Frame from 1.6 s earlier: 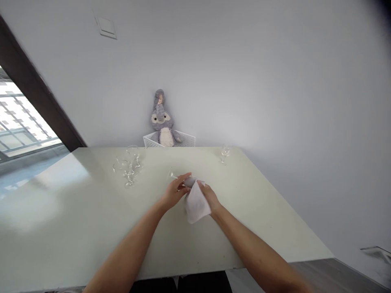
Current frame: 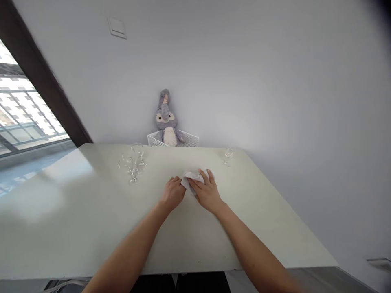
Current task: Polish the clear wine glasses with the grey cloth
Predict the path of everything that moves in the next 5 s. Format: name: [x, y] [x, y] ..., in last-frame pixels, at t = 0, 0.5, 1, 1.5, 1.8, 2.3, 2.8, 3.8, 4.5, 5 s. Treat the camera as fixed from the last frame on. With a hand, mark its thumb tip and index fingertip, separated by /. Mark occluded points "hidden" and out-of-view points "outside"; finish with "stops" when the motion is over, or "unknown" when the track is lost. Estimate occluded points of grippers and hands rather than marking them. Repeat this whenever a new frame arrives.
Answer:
grey cloth: [192, 181] [217, 192] [197, 200] [191, 208] [193, 210] [196, 213] [195, 205] [187, 223] [195, 210] [193, 204]
clear wine glass: [191, 181] [205, 187] [203, 177] [194, 179] [188, 182] [186, 180] [183, 177] [194, 191] [213, 179] [233, 164]
left hand: [185, 185]/[187, 187] [196, 192]/[200, 186] [198, 190]/[197, 180] [192, 183]/[191, 174] [184, 180]/[188, 176] [190, 184]/[185, 171] [185, 178]/[181, 169] [198, 196]/[192, 181] [191, 196]/[200, 182] [189, 194]/[193, 184]
right hand: [197, 190]/[189, 179] [218, 171]/[209, 178] [195, 183]/[191, 184] [190, 190]/[190, 194] [188, 195]/[187, 201] [191, 201]/[191, 201] [192, 195]/[190, 192] [194, 190]/[191, 183] [200, 181]/[199, 183] [230, 168]/[229, 169]

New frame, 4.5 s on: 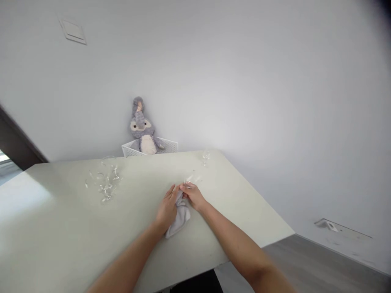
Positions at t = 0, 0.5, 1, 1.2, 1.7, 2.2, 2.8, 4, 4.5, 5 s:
grey cloth: [180, 217] [177, 211] [177, 212] [175, 210] [176, 208] [187, 207] [179, 214] [178, 201] stops
clear wine glass: [192, 182] [210, 165] stops
clear wine glass: [98, 186] [98, 186] [98, 186] [98, 186] [98, 186] [102, 188] [150, 186] [170, 196] [174, 195] [173, 194]
left hand: [174, 203]/[181, 188] [172, 202]/[175, 191] [171, 203]/[177, 192] [172, 202]/[177, 189] [162, 189]/[161, 183] [88, 199]/[103, 198] [148, 182]/[146, 182] [172, 196]/[175, 190] [175, 198]/[177, 187] [171, 198]/[176, 185]
right hand: [181, 187]/[181, 189] [209, 169]/[208, 170] [210, 168]/[210, 168] [200, 174]/[200, 177] [189, 188]/[187, 184] [193, 185]/[195, 182] [190, 186]/[192, 184] [174, 207]/[172, 199] [178, 201]/[177, 198] [178, 203]/[175, 201]

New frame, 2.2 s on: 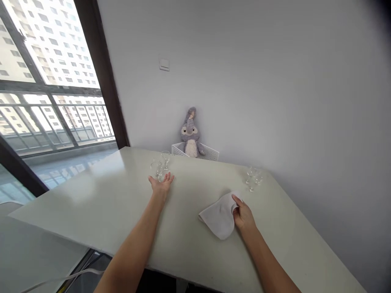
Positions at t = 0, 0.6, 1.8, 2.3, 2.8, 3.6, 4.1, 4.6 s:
grey cloth: [221, 216] [213, 218] [214, 206] [216, 205] [213, 203] [213, 205] [217, 205] [225, 200]
clear wine glass: [158, 172] [193, 182] [208, 197] [212, 198] [212, 196] [211, 198] [215, 201] [218, 201]
left hand: [149, 176]/[156, 180] [191, 178]/[189, 178] [210, 198]/[213, 193] [213, 201]/[216, 192] [209, 200]/[215, 189] [208, 196]/[212, 190] [206, 203]/[212, 196] [211, 206]/[215, 205]
right hand: [232, 196]/[234, 194] [229, 196]/[231, 194] [209, 210]/[208, 201] [214, 205]/[213, 202] [214, 207]/[212, 204] [212, 205]/[210, 202] [216, 209]/[212, 204] [231, 206]/[220, 203]

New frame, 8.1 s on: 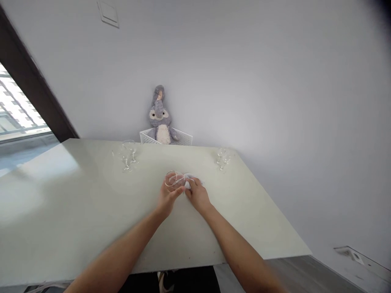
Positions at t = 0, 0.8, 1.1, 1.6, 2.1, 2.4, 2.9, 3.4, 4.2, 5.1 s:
grey cloth: [188, 181] [179, 195] [176, 210] [176, 210] [176, 210] [176, 210] [176, 210] [174, 215] [195, 185] [180, 200]
clear wine glass: [175, 181] [169, 175] [164, 175] [213, 170] [227, 167] stops
clear wine glass: [123, 159] [123, 159] [123, 159] [123, 159] [123, 159] [123, 159] [123, 159] [121, 161] [169, 168] [177, 183]
left hand: [183, 187]/[177, 176] [173, 178]/[167, 170] [175, 181]/[164, 169] [188, 192]/[182, 176] [178, 184]/[175, 178] [178, 185]/[175, 179] [150, 175]/[147, 173] [110, 164]/[121, 161] [172, 168]/[167, 162] [177, 175]/[182, 178]
right hand: [189, 189]/[186, 180] [175, 200]/[175, 201] [192, 188]/[184, 188] [206, 176]/[205, 178] [225, 172]/[223, 173] [226, 172]/[226, 172] [180, 196]/[177, 196] [169, 209]/[167, 202] [201, 176]/[195, 173] [176, 196]/[175, 194]

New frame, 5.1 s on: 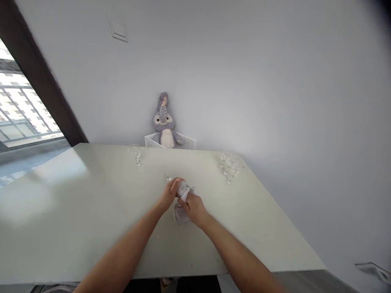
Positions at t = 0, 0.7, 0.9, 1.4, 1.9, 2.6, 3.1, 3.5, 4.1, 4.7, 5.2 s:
grey cloth: [183, 203] [187, 203] [185, 204] [188, 201] [185, 197] [185, 200] [187, 200] [186, 200] [196, 197] [200, 176] [199, 185]
clear wine glass: [180, 186] [184, 186] [183, 182] [183, 182] [183, 185] [185, 182] [185, 182] [185, 183] [191, 182] [177, 173] [196, 184]
left hand: [180, 179]/[186, 182] [182, 182]/[187, 178] [186, 188]/[188, 177] [184, 184]/[187, 177] [181, 180]/[184, 179] [185, 185]/[186, 176] [186, 185]/[186, 176] [185, 185]/[186, 176] [184, 187]/[188, 181] [173, 179]/[171, 187] [186, 188]/[189, 184]
right hand: [180, 200]/[178, 197] [184, 193]/[181, 191] [194, 183]/[190, 187] [187, 190]/[185, 194] [184, 194]/[184, 196] [195, 182]/[190, 185] [194, 182]/[188, 186] [194, 183]/[189, 187] [198, 181]/[194, 185] [194, 188]/[191, 177] [207, 175]/[200, 177]

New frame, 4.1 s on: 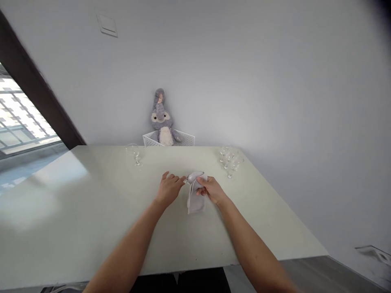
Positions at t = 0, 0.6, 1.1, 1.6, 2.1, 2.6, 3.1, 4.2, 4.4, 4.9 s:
grey cloth: [196, 194] [199, 173] [200, 181] [193, 182] [187, 199] [199, 183] [195, 182] [202, 176] [193, 178] [176, 183]
clear wine glass: [191, 179] [176, 170] [196, 181] [193, 171] [179, 183] [175, 178] [185, 184] [195, 182] [190, 174] [152, 162]
left hand: [184, 184]/[188, 178] [173, 177]/[171, 185] [186, 185]/[190, 181] [189, 186]/[193, 181] [182, 180]/[185, 176] [175, 173]/[172, 172] [195, 190]/[184, 177] [191, 190]/[191, 187] [188, 184]/[189, 184] [162, 171]/[162, 173]
right hand: [198, 178]/[194, 181] [194, 185]/[191, 173] [207, 171]/[200, 173] [192, 182]/[190, 184] [190, 191]/[188, 194] [199, 176]/[200, 181] [194, 181]/[192, 182] [201, 176]/[198, 172] [197, 179]/[190, 184] [183, 194]/[176, 192]

